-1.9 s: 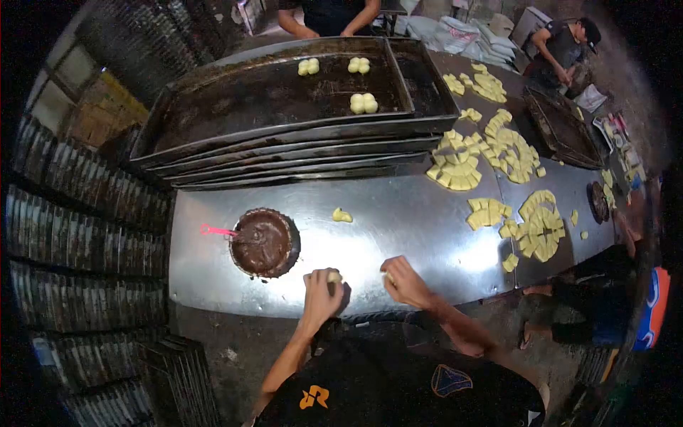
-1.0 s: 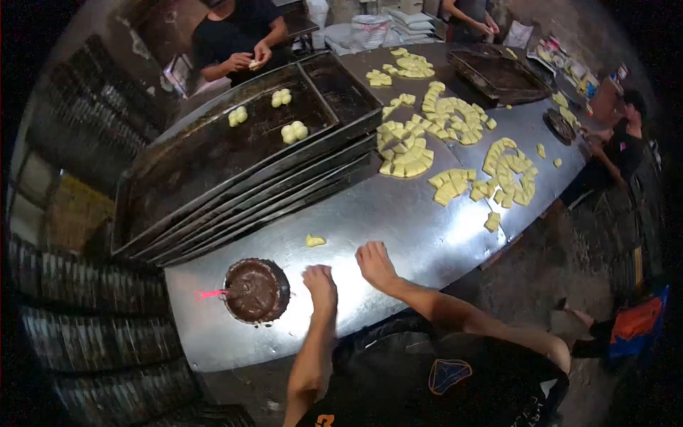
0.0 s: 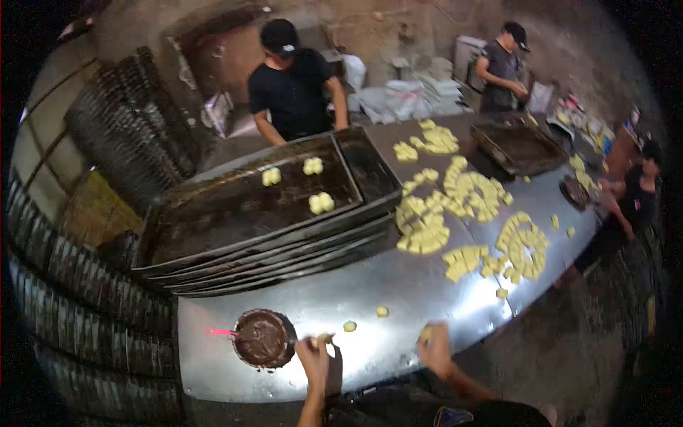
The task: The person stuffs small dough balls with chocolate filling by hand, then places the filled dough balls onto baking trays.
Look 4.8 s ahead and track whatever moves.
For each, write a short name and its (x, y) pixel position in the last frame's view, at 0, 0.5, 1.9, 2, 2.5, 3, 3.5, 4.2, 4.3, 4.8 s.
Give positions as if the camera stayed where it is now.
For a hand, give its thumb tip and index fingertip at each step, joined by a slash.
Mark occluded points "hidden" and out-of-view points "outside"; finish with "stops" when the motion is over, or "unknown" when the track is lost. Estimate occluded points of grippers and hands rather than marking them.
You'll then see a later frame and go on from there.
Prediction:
small yellow dough ball: (382, 312) (382, 312) (382, 312) (382, 312) (360, 320) (278, 358) (279, 357) (353, 337) (362, 333) hidden
small yellow dough ball: (322, 339) hidden hidden (316, 302) stops
small yellow dough ball: (426, 334) hidden (348, 325) stops
left hand: (324, 344)/(317, 341) (342, 365)/(336, 363) (341, 306)/(336, 297) (369, 312)/(368, 301) (358, 325)/(354, 319) (279, 375)/(283, 368) (264, 377)/(261, 369) (347, 344)/(342, 326) (356, 341)/(350, 324) (348, 344)/(337, 332)
right hand: (425, 338)/(432, 330) (391, 346)/(393, 342) (364, 335)/(363, 327) (376, 338)/(375, 334) (362, 325)/(356, 317) (279, 360)/(274, 357) (277, 359)/(274, 357) (357, 339)/(350, 331) (365, 336)/(362, 329) (364, 334)/(364, 332)

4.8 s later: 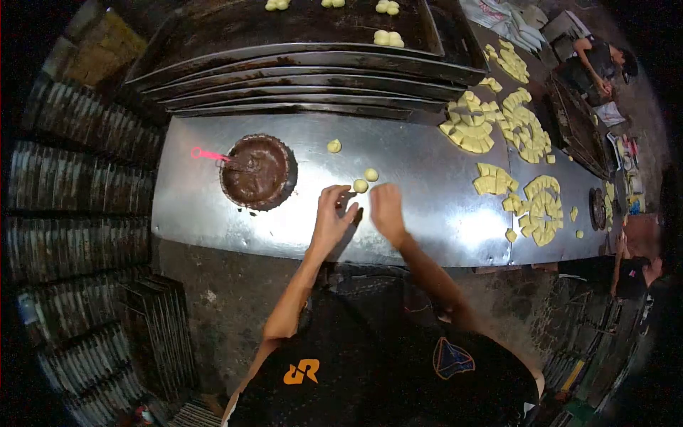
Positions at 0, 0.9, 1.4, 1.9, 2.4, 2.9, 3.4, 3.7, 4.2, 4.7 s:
small yellow dough ball: (370, 174) (373, 168) (344, 177) (296, 213) (297, 211) (298, 209) (338, 199) (329, 206) (383, 199) hidden
left hand: (357, 207)/(350, 188) (374, 171)/(375, 161) (340, 179)/(344, 175) (283, 216)/(284, 215) (248, 215)/(257, 207) (281, 208)/(280, 194) (328, 207)/(323, 177) (323, 205)/(329, 193) (345, 203)/(338, 181) (328, 202)/(328, 191)
right hand: (375, 203)/(375, 200) (397, 194)/(399, 190) (373, 181)/(372, 169) (299, 205)/(291, 205) (273, 187)/(265, 184) (311, 200)/(304, 197) (341, 203)/(334, 194) (336, 208)/(334, 200) (384, 209)/(384, 205) (370, 222)/(372, 216)

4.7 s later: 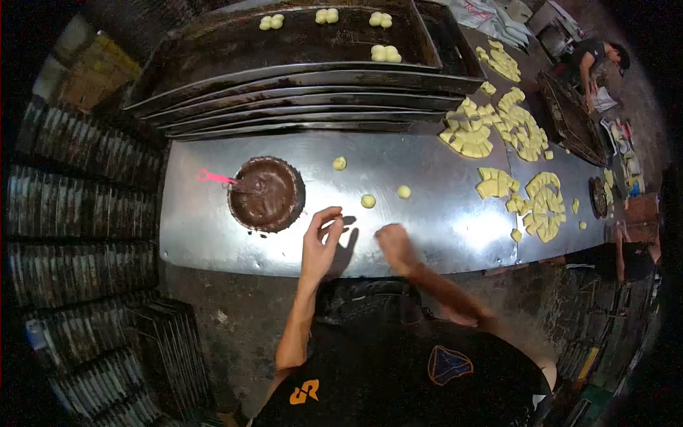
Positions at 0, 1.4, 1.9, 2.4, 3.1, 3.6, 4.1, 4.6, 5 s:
small yellow dough ball: (368, 201) (353, 210) (280, 220) (281, 227) (320, 219) (330, 220) hidden hidden hidden
left hand: (340, 221)/(339, 210) (348, 216)/(345, 208) (268, 245)/(275, 239) (255, 242)/(255, 234) (293, 226)/(296, 206) (324, 224)/(326, 211) (327, 219)/(317, 203) (320, 186)/(316, 173) (346, 167)/(342, 159)
right hand: (380, 236)/(381, 229) (355, 216)/(349, 203) (283, 224)/(275, 219) (286, 228)/(273, 226) (335, 230)/(321, 217) (337, 222)/(335, 215) (339, 233)/(339, 228) (353, 212)/(352, 207) (364, 213)/(364, 205)

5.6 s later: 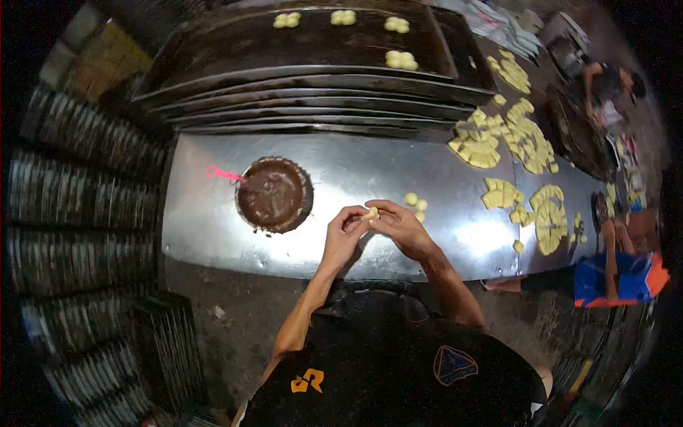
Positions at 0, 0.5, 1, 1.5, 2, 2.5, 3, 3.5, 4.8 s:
small yellow dough ball: (371, 215) (305, 243) (267, 221) (298, 232) (309, 221) (333, 225) hidden hidden (418, 209)
left hand: (367, 218)/(364, 209) (307, 250)/(303, 243) (260, 240)/(267, 230) (281, 230)/(283, 215) (310, 228)/(305, 202) (343, 229)/(339, 214) (319, 234)/(313, 218) (310, 238)/(308, 225) (406, 215)/(410, 189)
right hand: (376, 219)/(369, 207) (314, 233)/(305, 231) (276, 216)/(273, 214) (317, 222)/(309, 217) (328, 223)/(318, 212) (350, 226)/(349, 221) (354, 227)/(350, 221) (348, 228)/(346, 222) (415, 221)/(429, 208)

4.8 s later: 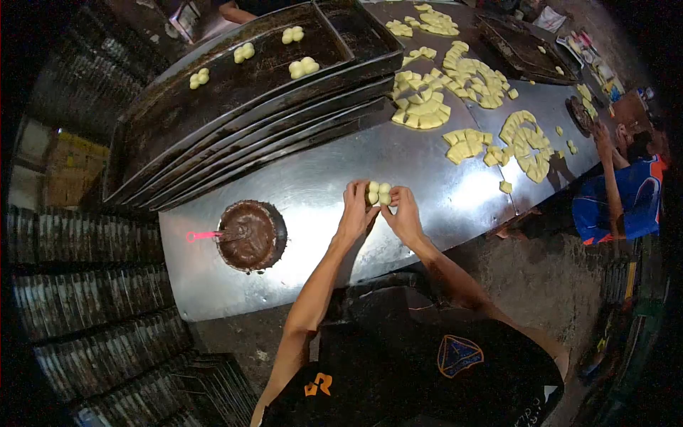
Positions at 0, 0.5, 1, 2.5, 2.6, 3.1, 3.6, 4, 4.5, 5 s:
small yellow dough ball: (384, 189) (361, 217) (344, 208) hidden (253, 84) stops
small yellow dough ball: (374, 187) (350, 219) (334, 210) (241, 89) stops
small yellow dough ball: (372, 197) (349, 225) (333, 216) (242, 96) stops
small yellow dough ball: (384, 199) (363, 223) (346, 213) hidden (255, 91) stops
yellow dough piece: hidden hidden hidden hidden hidden (454, 158) (451, 156) (452, 154) (339, 182) (307, 197)
yellow dough piece: hidden hidden hidden hidden hidden (460, 151) (459, 149) (459, 149) (357, 182) (369, 191)
yellow dough piece: hidden hidden hidden hidden hidden hidden hidden hidden (377, 186) (424, 178)
left hand: (373, 205)/(366, 180) (354, 232)/(352, 214) (339, 223)/(331, 204) (277, 63)/(240, 34) (302, 113)/(276, 74) (342, 200)/(339, 182) (377, 205)/(376, 190) (373, 214)/(372, 199) (347, 187)/(339, 176) (330, 203)/(319, 182)
right hand: (384, 207)/(393, 190) (365, 229)/(356, 213) (346, 221)/(338, 204) (421, 192)/(420, 183) (454, 175)/(455, 171) (474, 146)/(485, 143) (456, 156)/(462, 152) (456, 155)/(461, 150) (367, 183)/(360, 174) (419, 180)/(422, 174)

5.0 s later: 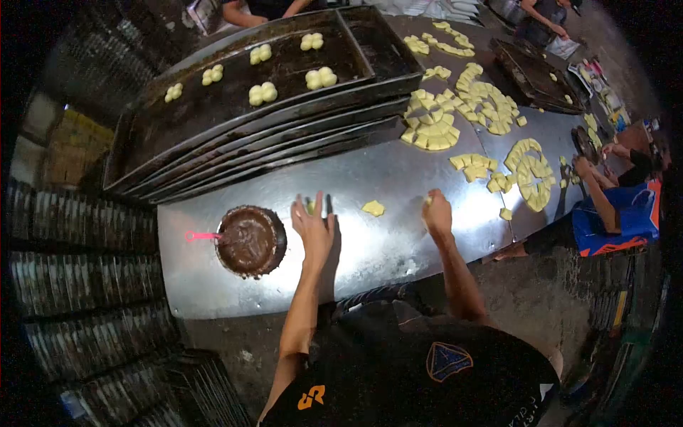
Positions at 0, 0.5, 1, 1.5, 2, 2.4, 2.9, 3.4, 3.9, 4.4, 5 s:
yellow dough piece: (311, 208) (314, 210) (314, 210) (314, 210) (318, 215) hidden hidden hidden (307, 223) (307, 223) hidden
yellow dough piece: (374, 208) (328, 258) (336, 242) (343, 227) (351, 210) stops
yellow dough piece: (428, 200) (422, 206) (416, 213) (410, 221) (390, 196) (390, 196) (390, 196) (390, 196) (394, 198) (336, 224) (253, 269)
yellow dough piece: (506, 213) (506, 213) (506, 213) (506, 213) (505, 213) (479, 217) (438, 222) (389, 229) (352, 213) stops
left hand: (334, 216)/(325, 195) (336, 255)/(328, 247) (340, 247)/(335, 245) (334, 246)/(331, 240) (318, 223)/(316, 213) (332, 241)/(326, 239) (341, 256)/(334, 253) (321, 248)/(319, 242) (392, 206)/(393, 191) (336, 227)/(329, 222) (255, 286)/(259, 279)
right hand: (423, 201)/(426, 195) (383, 236)/(389, 230) (379, 217)/(383, 216) (405, 220)/(409, 212) (500, 212)/(503, 208) (368, 232)/(370, 227) (367, 240)/(366, 235) (380, 232)/(382, 218) (408, 203)/(405, 197) (344, 222)/(337, 217) (258, 271)/(251, 264)

